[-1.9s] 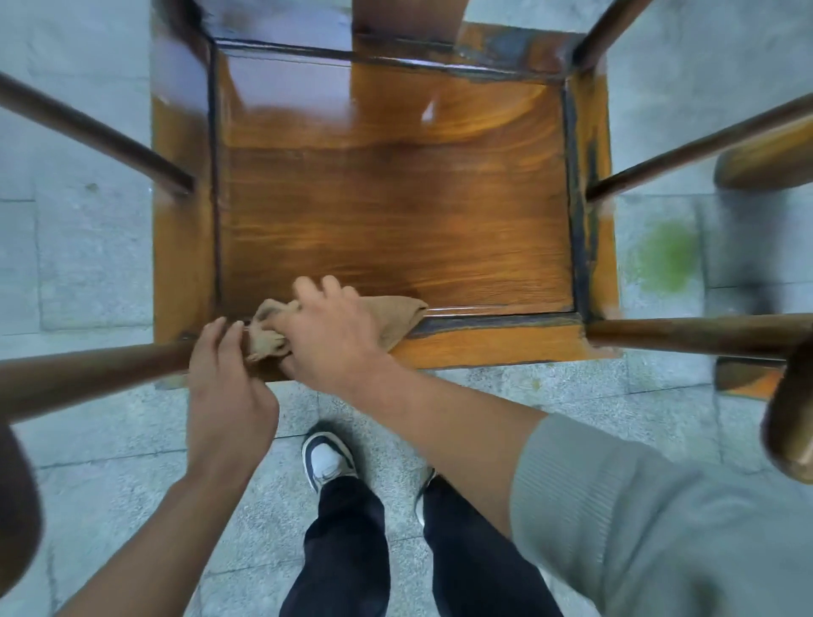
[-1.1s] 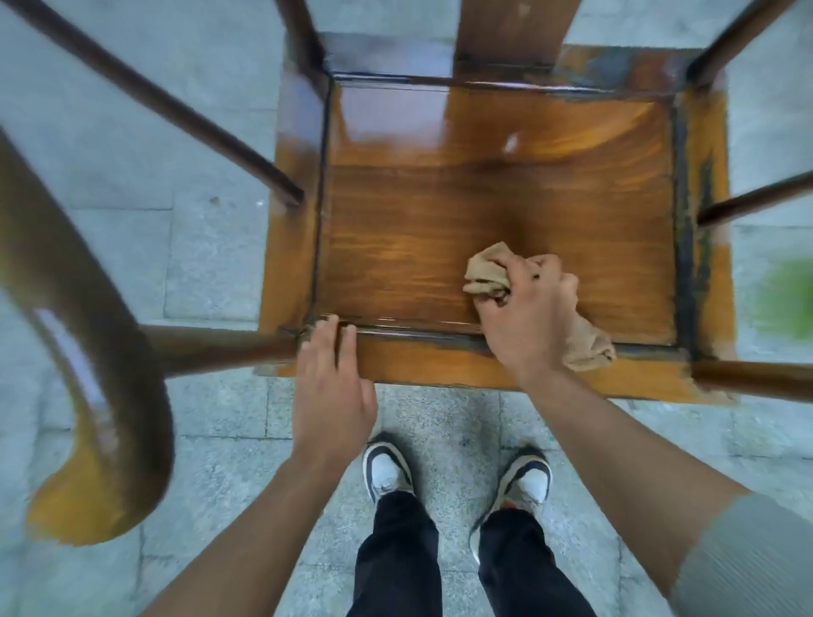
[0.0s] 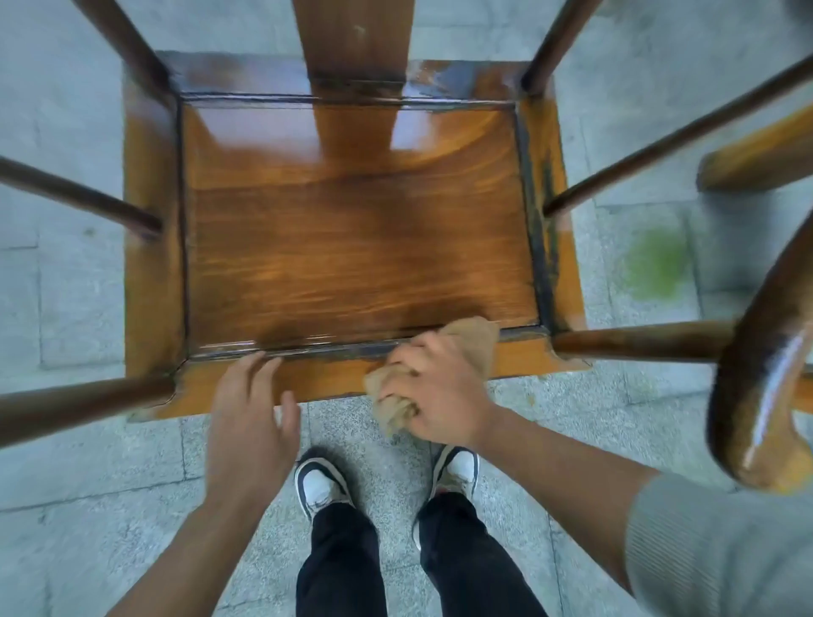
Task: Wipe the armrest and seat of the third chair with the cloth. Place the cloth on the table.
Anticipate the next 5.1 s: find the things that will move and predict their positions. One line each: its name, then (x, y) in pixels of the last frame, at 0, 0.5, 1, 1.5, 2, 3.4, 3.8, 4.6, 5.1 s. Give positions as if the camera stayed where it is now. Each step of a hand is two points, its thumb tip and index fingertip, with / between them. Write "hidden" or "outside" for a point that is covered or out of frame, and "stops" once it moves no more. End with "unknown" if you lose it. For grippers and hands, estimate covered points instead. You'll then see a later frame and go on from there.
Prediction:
tan cloth: (445, 356) (487, 283) (504, 324) (424, 369) (322, 405) outside outside outside outside
left hand: (286, 398)/(274, 364) (336, 416)/(339, 353) (301, 413)/(295, 363) (267, 424)/(262, 374) (257, 482)/(265, 444) outside outside outside outside
right hand: (404, 408)/(389, 397) (468, 290)/(490, 267) (501, 341)/(520, 321) (341, 375)/(358, 324) (272, 447)/(261, 408) outside outside outside outside

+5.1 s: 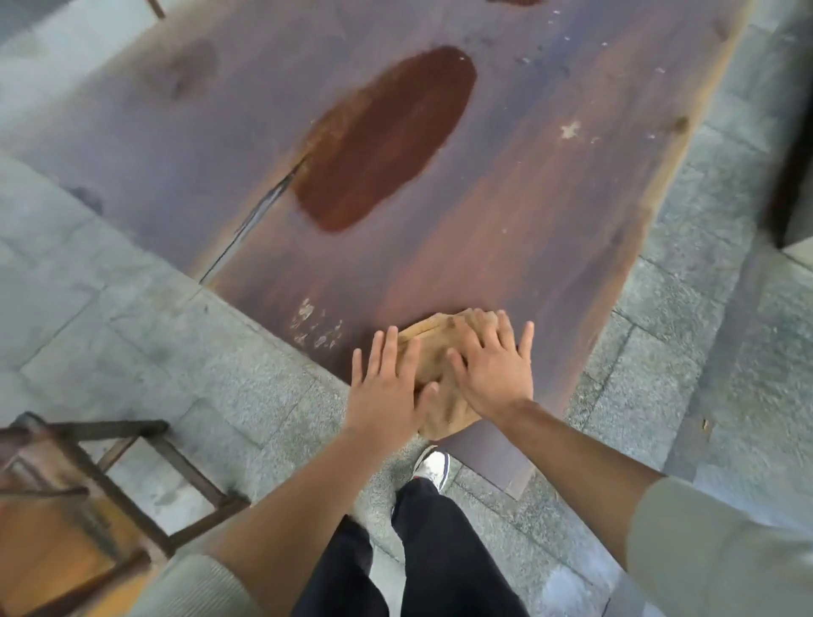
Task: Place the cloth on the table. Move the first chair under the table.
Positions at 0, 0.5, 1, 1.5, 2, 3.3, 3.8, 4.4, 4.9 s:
tan cloth: (438, 369) (462, 366) stops
wooden round-back armchair: (63, 541) (63, 541) (63, 541) (63, 541) (63, 541) (52, 608) outside (64, 612) (153, 442)
left hand: (429, 384)/(415, 341) outside outside outside outside outside outside outside outside
right hand: (454, 352)/(460, 324) (6, 597)/(24, 528) outside outside outside outside outside outside outside

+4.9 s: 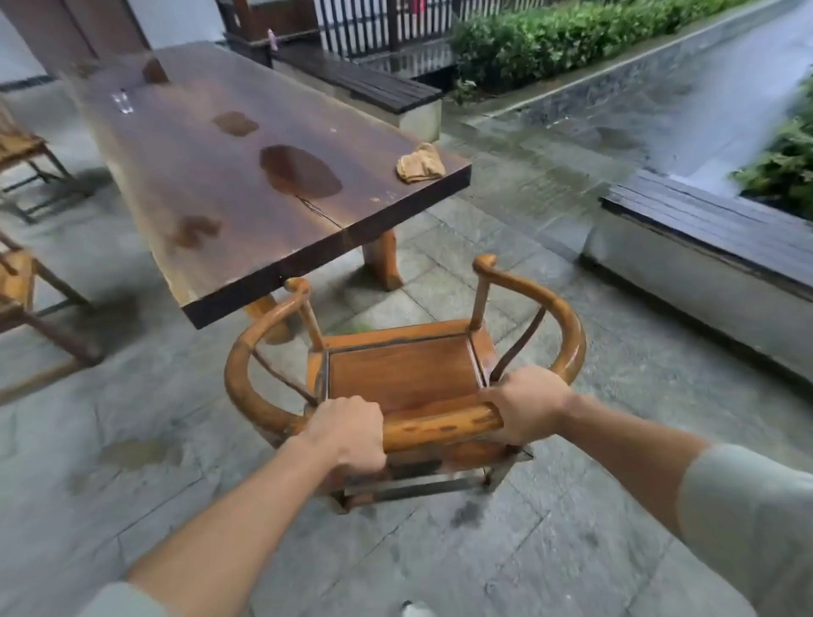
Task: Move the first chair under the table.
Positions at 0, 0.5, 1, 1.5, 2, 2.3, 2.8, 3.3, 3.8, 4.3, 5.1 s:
wooden round-back armchair: (404, 375) (416, 378) (419, 363) (407, 339) (417, 362) (419, 366) (425, 373) (422, 373) (423, 372) (415, 364) (405, 354)
left hand: (366, 455)/(356, 444) (448, 441)/(438, 434) (522, 391)/(502, 383) (497, 324)/(464, 321) (523, 375)/(497, 368) (545, 379)/(510, 370) (523, 364)/(476, 386) (426, 381)/(380, 407) (438, 390)/(426, 388) (421, 368)/(406, 368) (385, 344)/(386, 358)
right hand: (478, 431)/(497, 411) (546, 394)/(548, 380) (587, 327)/(578, 318) (542, 274)/(542, 266) (570, 319)/(563, 311) (580, 319)/(584, 307) (598, 330)/(582, 317) (558, 280)/(554, 262) (575, 278)/(572, 271) (556, 265)/(555, 260) (534, 234)/(551, 249)

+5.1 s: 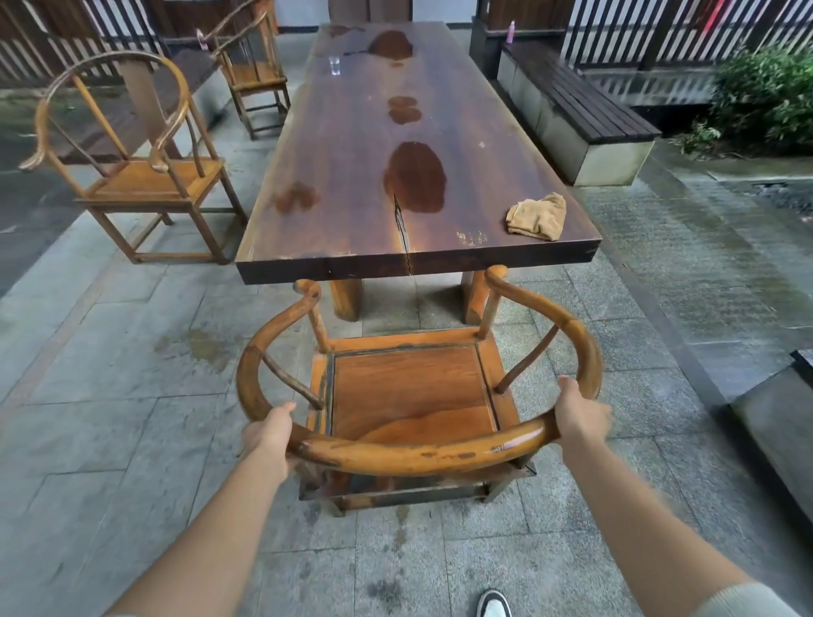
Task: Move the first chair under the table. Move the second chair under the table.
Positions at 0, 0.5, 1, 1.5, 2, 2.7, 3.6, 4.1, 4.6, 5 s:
wooden round-back armchair: (412, 399) (248, 266) stops
wooden round-back armchair: (155, 182) (155, 182) (155, 182) (155, 182) (155, 182) (155, 182) (163, 180) (160, 188) (155, 189) (193, 185)
left hand: (295, 406)/(292, 419) (224, 396)/(198, 359) outside outside outside outside/(6, 60) (133, 49)/(132, 49) (147, 59)/(146, 58) (145, 59)/(145, 56) (151, 55)/(151, 56)
right hand: (557, 382)/(581, 409) (282, 377)/(297, 334) (41, 217)/(68, 192) outside outside (16, 63)/(36, 64) (106, 47)/(110, 60) (115, 54)/(114, 59) (115, 62)/(111, 63) (114, 66)/(109, 63)

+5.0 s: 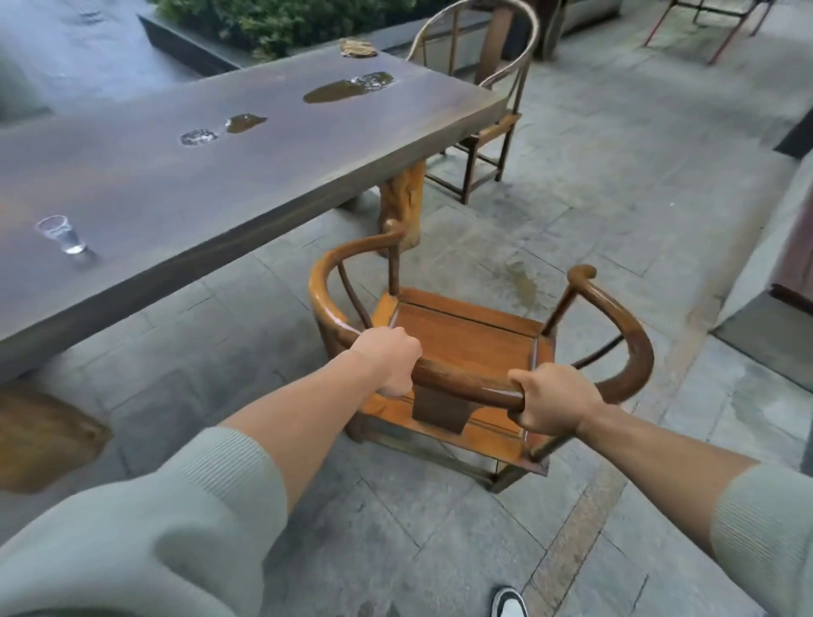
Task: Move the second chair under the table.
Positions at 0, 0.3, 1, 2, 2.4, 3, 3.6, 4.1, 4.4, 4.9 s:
wooden round-back armchair: (457, 356) (399, 339) (380, 326) (383, 334) (380, 335) (359, 312) (368, 322) (363, 318) stops
left hand: (395, 370)/(399, 367) (401, 360)/(399, 356) (428, 317)/(418, 314) (455, 340)/(437, 344) (455, 335)/(437, 339) (449, 276)/(425, 279) (458, 288)/(434, 293) (449, 286)/(425, 289) (450, 287)/(436, 283) (454, 284)/(441, 279)
right hand: (514, 408)/(526, 400) (505, 338)/(502, 326) (503, 277)/(501, 264) (520, 294)/(524, 283) (517, 289)/(519, 281) (486, 241)/(490, 224) (499, 246)/(501, 238) (491, 242)/(495, 233) stops

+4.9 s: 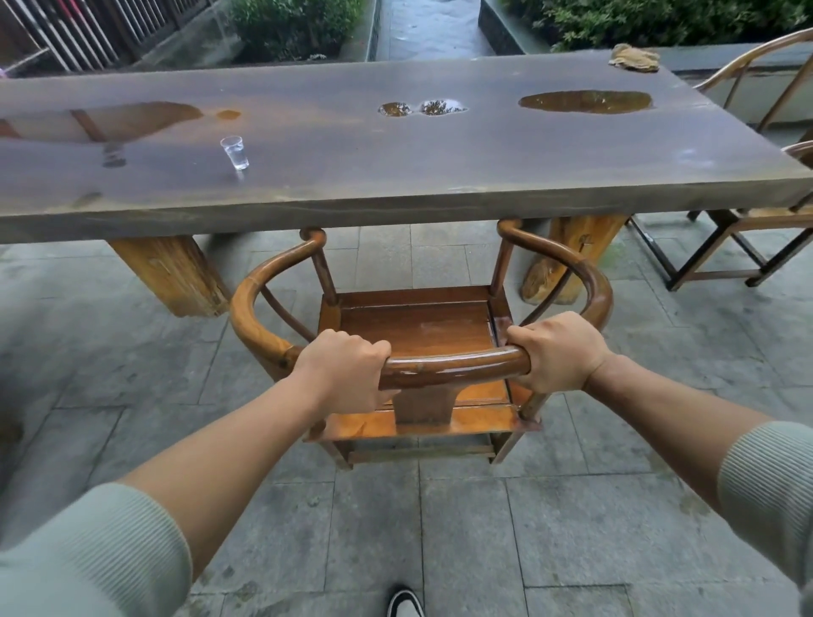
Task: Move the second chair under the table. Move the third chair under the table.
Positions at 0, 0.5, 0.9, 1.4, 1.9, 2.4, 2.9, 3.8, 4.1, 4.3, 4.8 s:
wooden round-back armchair: (417, 341) (425, 357) stops
left hand: (399, 387)/(373, 370) (414, 354)/(408, 297) (157, 344)/(108, 297) outside outside outside outside outside outside outside outside
right hand: (506, 366)/(521, 351) (433, 351)/(413, 294) (185, 301)/(143, 243) outside outside outside outside outside outside outside outside

